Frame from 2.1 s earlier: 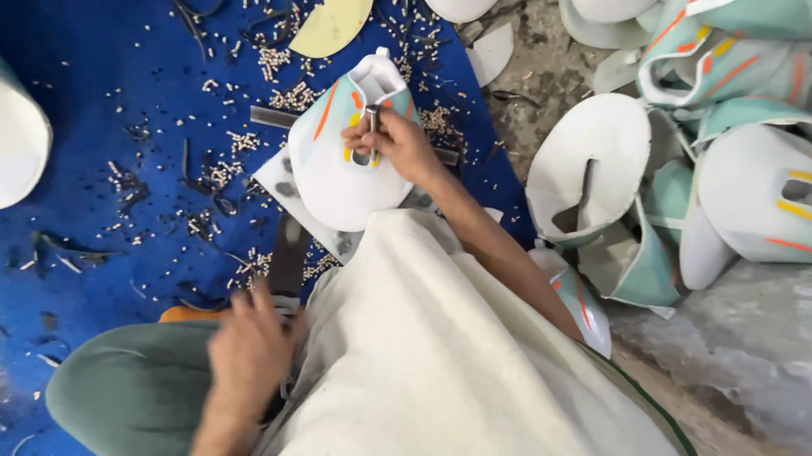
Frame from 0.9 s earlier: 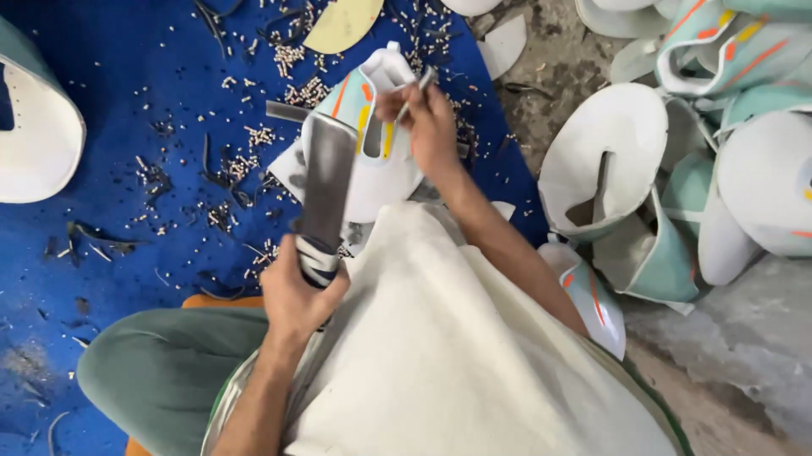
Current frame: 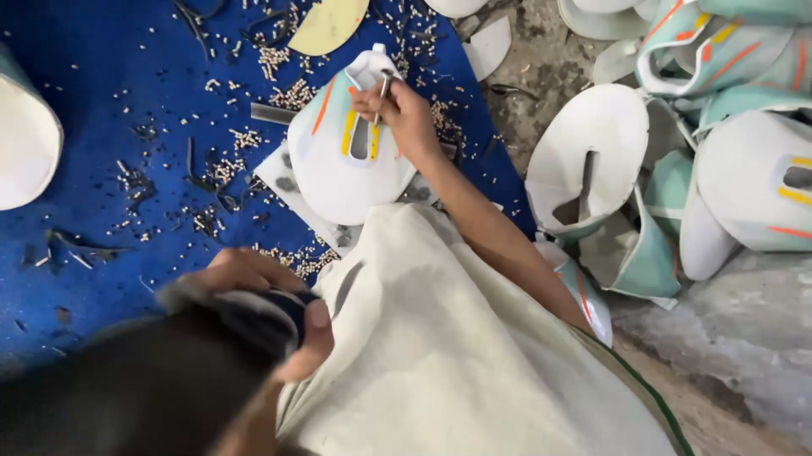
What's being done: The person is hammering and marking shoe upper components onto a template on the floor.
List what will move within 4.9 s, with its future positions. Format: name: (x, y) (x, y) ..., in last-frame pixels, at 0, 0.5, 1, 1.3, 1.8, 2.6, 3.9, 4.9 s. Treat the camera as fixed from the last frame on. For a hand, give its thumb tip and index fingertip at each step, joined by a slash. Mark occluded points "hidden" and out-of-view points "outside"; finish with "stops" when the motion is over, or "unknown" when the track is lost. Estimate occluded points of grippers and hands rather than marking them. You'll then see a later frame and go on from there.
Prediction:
flat metal striking bar with wrapped handle: (165, 374) (171, 324) (185, 157) (341, 154) (180, 349) (152, 433) (279, 222) (163, 369)
metal hole punch: (382, 94) (382, 83) (389, 70) (387, 72) (383, 76) (341, 117) (345, 110) (352, 69)
left hand: (330, 287)/(285, 262) (337, 256)/(293, 234) (323, 247)/(276, 229) (348, 225)/(313, 196) (330, 244)/(271, 218) (293, 339)/(221, 310) (321, 237)/(283, 216) (308, 254)/(257, 236)
right hand: (372, 96)/(370, 101) (374, 82)/(368, 88) (382, 61)/(376, 70) (364, 88)/(361, 81) (376, 81)/(373, 78) (329, 125)/(332, 133) (341, 110)/(340, 113) (342, 63)/(341, 73)

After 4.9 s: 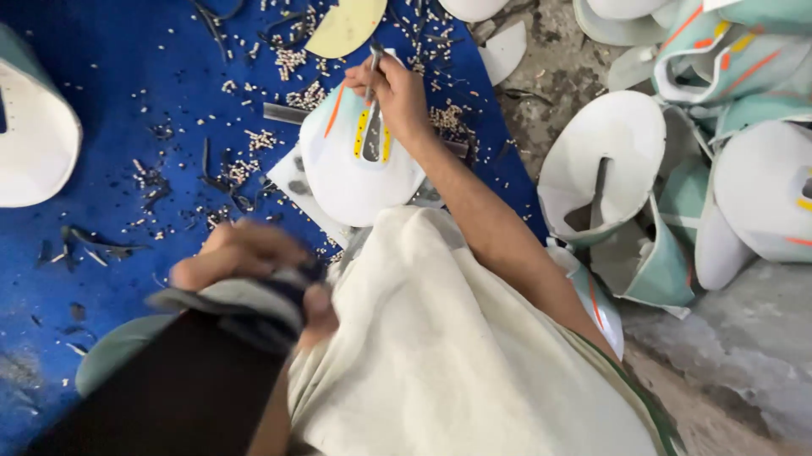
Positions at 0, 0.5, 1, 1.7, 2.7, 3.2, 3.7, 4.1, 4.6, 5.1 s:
flat metal striking bar with wrapped handle: (190, 367) (142, 271) (278, 248) (317, 254) (317, 254) (317, 254) (285, 276) (222, 341) (283, 222) (349, 195)
metal hole punch: (372, 73) (372, 58) (453, 67) (656, 174) (498, 143) (424, 128) (378, 126) (383, 147) (394, 111) (391, 128)
white and mint shoe upper: (358, 152) (358, 152) (358, 152) (371, 69) (43, 135) stops
white and mint shoe upper: (600, 165) (600, 165) (600, 165) (618, 157) (378, 145) (373, 157) stops
left hand: (328, 256)/(280, 239) (304, 262)/(212, 234) (299, 300)/(256, 297) (329, 82)/(304, 68) (323, 200)/(351, 176) (349, 264)/(351, 223) (305, 318)/(263, 271) (320, 342)/(238, 288) (330, 280)/(295, 259) (359, 255)/(328, 239)
right hand: (363, 67)/(361, 78) (366, 50)/(360, 59) (458, 58)/(436, 61) (632, 169)/(664, 155) (431, 179)/(404, 149) (408, 145)/(403, 135) (374, 140)/(374, 141) (375, 155)/(362, 139) (393, 104)/(388, 110) (390, 129)/(384, 125)

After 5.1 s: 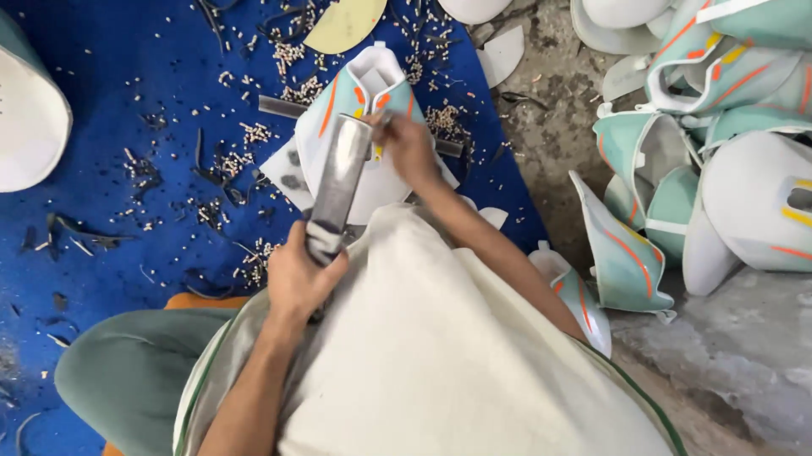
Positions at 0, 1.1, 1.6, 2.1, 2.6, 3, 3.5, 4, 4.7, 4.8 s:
flat metal striking bar with wrapped handle: (336, 190) (320, 180) (309, 210) (235, 257) (297, 179) (141, 455) (165, 175) (300, 182) (150, 342) (250, 262)
metal hole punch: (381, 124) (384, 98) (375, 94) (400, 69) (423, 69) (347, 121) (353, 94) (365, 93) (366, 80) (356, 83)
left hand: (345, 250)/(314, 233) (340, 233)/(307, 219) (354, 224)/(310, 187) (320, 271)/(266, 238) (324, 242)/(294, 227) (295, 359)/(220, 335) (295, 265)/(248, 242) (324, 244)/(289, 233) (319, 244)/(267, 214) (323, 233)/(274, 199)
right hand: (380, 125)/(374, 121) (378, 92)/(372, 88) (370, 97)/(368, 89) (385, 67)/(383, 72) (414, 65)/(400, 66) (338, 127)/(334, 130) (347, 96)/(343, 103) (350, 97)/(346, 100) (354, 78)/(350, 78) (349, 97)/(345, 88)

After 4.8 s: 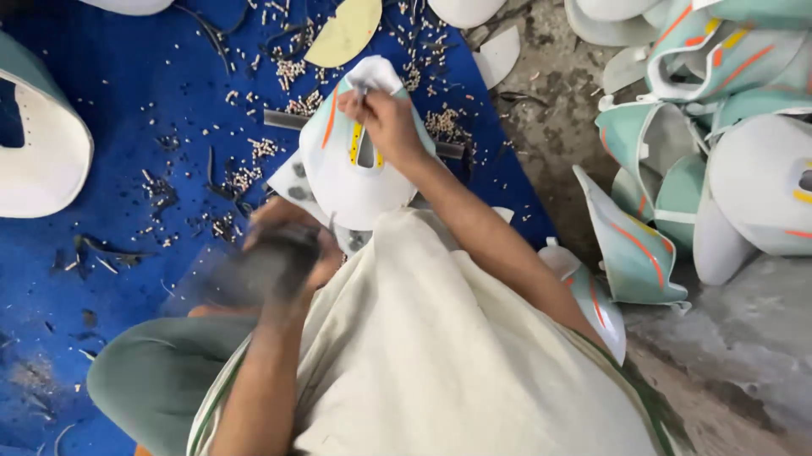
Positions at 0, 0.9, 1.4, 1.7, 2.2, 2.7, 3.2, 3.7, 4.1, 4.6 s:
flat metal striking bar with wrapped handle: (260, 269) (221, 147) (296, 204) (307, 277) (312, 291) (312, 291) (312, 291) (312, 291) (312, 291) (313, 264)
metal hole punch: (359, 92) (365, 66) (402, 62) (483, 126) (571, 126) (511, 148) (433, 176) (420, 152) (409, 134) (397, 112)
white and mint shoe upper: (358, 155) (358, 155) (358, 155) (358, 155) (383, 83) (72, 142) stops
white and mint shoe upper: (647, 143) (647, 143) (647, 143) (647, 143) (647, 143) (432, 105) (346, 177) (367, 24) (366, 142) (362, 153)
left hand: (330, 239)/(283, 208) (311, 235)/(270, 218) (318, 262)/(287, 245) (311, 309)/(270, 304) (327, 92)/(313, 68) (283, 207)/(271, 160) (298, 208)/(287, 182) (311, 67)/(331, 40) (341, 218)/(368, 192) (328, 318)/(295, 268)
right hand: (352, 107)/(349, 98) (358, 58)/(353, 69) (397, 65)/(385, 68) (504, 112)/(485, 103) (561, 135)/(561, 121) (487, 193)/(477, 173) (410, 199)/(410, 157) (417, 55)/(405, 11) (424, 190)/(402, 154) (386, 125)/(383, 122)

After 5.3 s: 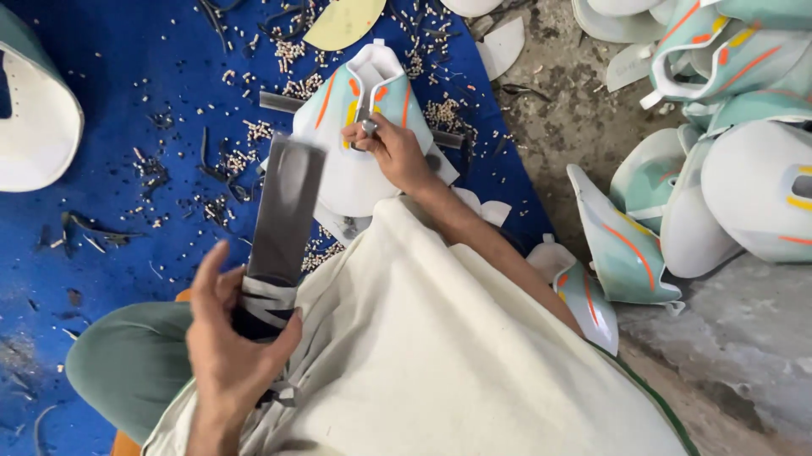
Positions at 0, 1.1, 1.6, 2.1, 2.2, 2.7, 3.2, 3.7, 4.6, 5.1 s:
flat metal striking bar with wrapped handle: (279, 241) (298, 238) (174, 352) (169, 302) (198, 339) (200, 216) (322, 155) (257, 235) (315, 179) (244, 261)
metal hole punch: (368, 128) (370, 125) (382, 93) (392, 80) (393, 81) (397, 66) (419, 54) (386, 84) (362, 102) (349, 111)
left hand: (298, 316)/(214, 253) (330, 265)/(300, 239) (310, 277)/(254, 254) (323, 255)/(274, 224) (328, 256)/(280, 230) (317, 246)/(267, 223) (340, 220)/(313, 202) (332, 235)/(304, 207) (325, 244)/(296, 236) (317, 251)/(278, 241)
right hand: (361, 134)/(362, 132) (367, 131)/(358, 122) (370, 96)/(368, 103) (387, 69)/(380, 78) (381, 76)/(375, 81) (389, 56)/(381, 65) (415, 48)/(399, 58) (377, 81)/(372, 75) (336, 138)/(330, 132) (341, 118)/(339, 116)

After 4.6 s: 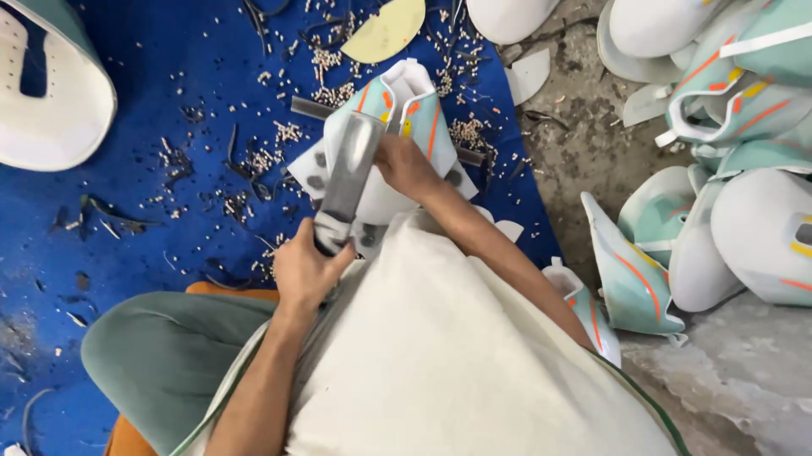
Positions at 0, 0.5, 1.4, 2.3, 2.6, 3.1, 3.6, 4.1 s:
flat metal striking bar with wrapped handle: (345, 187) (270, 262) (187, 295) (316, 156) (163, 284) (284, 247) (304, 323) (304, 323)
metal hole punch: (393, 118) (380, 126) (394, 91) (397, 79) (394, 64) (471, 101) (468, 131) (494, 177)
white and mint shoe upper: (391, 146) (391, 146) (391, 146) (391, 146) (391, 146) (391, 146) (383, 132) outside
left hand: (348, 251)/(321, 241) (342, 258)/(305, 244) (347, 252)/(304, 224) (342, 217)/(314, 202) (321, 261)/(265, 226) (305, 300)/(265, 291) (356, 121)/(326, 108) (321, 184)/(276, 143)
right hand: (366, 150)/(360, 144) (372, 132)/(370, 129) (380, 88)/(380, 95) (388, 71)/(378, 77) (384, 64)/(380, 70) (482, 93)/(471, 90) (461, 136)/(453, 129) (476, 177)/(473, 169)

